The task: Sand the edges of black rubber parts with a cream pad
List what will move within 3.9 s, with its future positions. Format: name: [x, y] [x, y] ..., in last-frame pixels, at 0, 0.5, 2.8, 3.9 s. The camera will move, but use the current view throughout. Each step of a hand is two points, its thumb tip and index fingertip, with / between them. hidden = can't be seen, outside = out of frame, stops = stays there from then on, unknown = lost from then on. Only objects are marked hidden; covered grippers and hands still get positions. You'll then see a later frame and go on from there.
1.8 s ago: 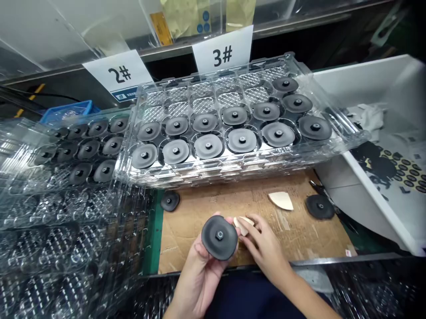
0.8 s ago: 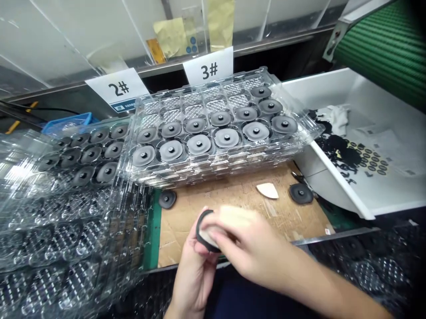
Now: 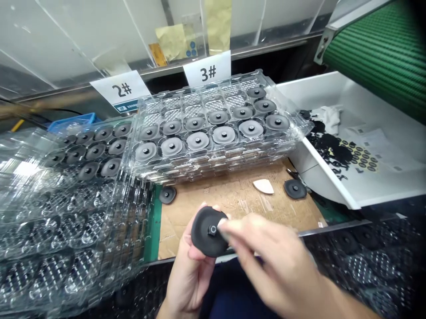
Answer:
black rubber disc: [210, 231] [209, 237] hidden [222, 254]
cream sanding pad: [224, 228] [233, 225] [201, 236] [201, 224]
right hand: [241, 244]/[222, 232] [239, 231]/[226, 226] [229, 239]/[207, 241] [226, 237]/[207, 228]

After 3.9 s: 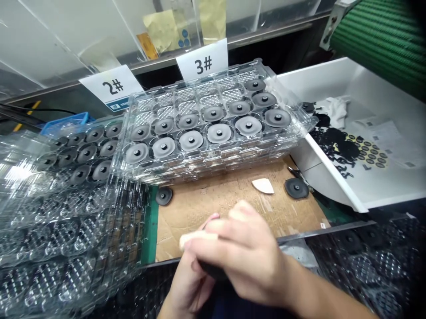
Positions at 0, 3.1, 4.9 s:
black rubber disc: [214, 266] hidden [212, 245]
cream sanding pad: [186, 240] hidden [209, 210]
right hand: [214, 255]/[194, 244] [167, 259]/[158, 258] [230, 213]/[210, 212]

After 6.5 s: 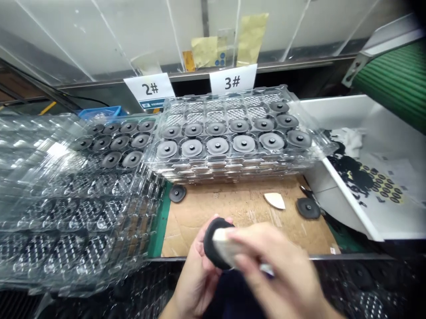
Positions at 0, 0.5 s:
black rubber disc: [218, 243] [239, 245]
cream sanding pad: [225, 245] [262, 262]
left hand: [211, 252]/[214, 220] [235, 251]/[231, 216]
right hand: [245, 256]/[230, 240] [265, 258]/[246, 256]

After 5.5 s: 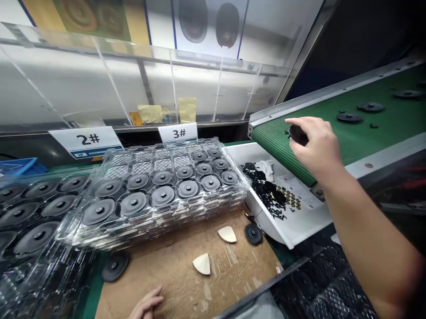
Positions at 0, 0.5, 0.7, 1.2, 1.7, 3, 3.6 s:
black rubber disc: [298, 135] [230, 287] [199, 288] [159, 294] outside [186, 312] [189, 274]
cream sanding pad: [202, 264] [202, 264] [202, 264] [192, 274] [128, 305] [185, 264] [210, 268]
right hand: [292, 140]/[285, 125] [218, 293]/[211, 269] [220, 292]/[214, 259] [195, 270]/[190, 270] [141, 314]/[124, 315] [196, 268]/[183, 267] [215, 273]/[206, 259]

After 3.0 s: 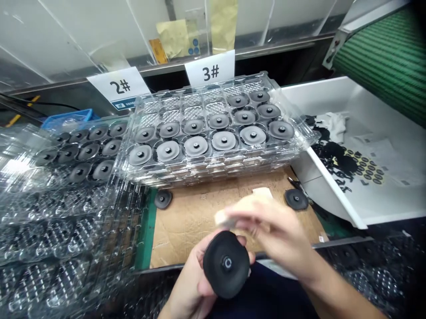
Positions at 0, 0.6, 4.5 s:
black rubber disc: [227, 264] [226, 225] [230, 272]
cream sanding pad: [224, 218] [242, 219] [208, 259]
left hand: [220, 278]/[234, 232] [221, 238]/[214, 205] [230, 265]/[228, 227]
right hand: [238, 225]/[222, 221] [247, 224]/[238, 211] [249, 272]/[220, 265]

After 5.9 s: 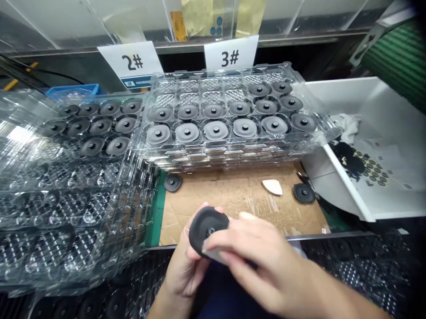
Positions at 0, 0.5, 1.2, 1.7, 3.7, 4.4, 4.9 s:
black rubber disc: [209, 231] [218, 232] [244, 225] [255, 230] [218, 240] [230, 219] [254, 224]
cream sanding pad: [214, 253] [251, 210] [264, 205] [284, 219] [234, 194] [252, 241] [283, 214]
left hand: [211, 238]/[209, 206] [208, 246]/[216, 207] [235, 228]/[236, 205] [248, 223]/[240, 199] [213, 259]/[216, 210] [235, 224]/[223, 197] [257, 229]/[237, 196]
right hand: [222, 253]/[203, 251] [253, 208]/[244, 201] [267, 205]/[256, 198] [303, 226]/[292, 203] [241, 202]/[225, 195] [255, 238]/[236, 228] [295, 223]/[274, 215]

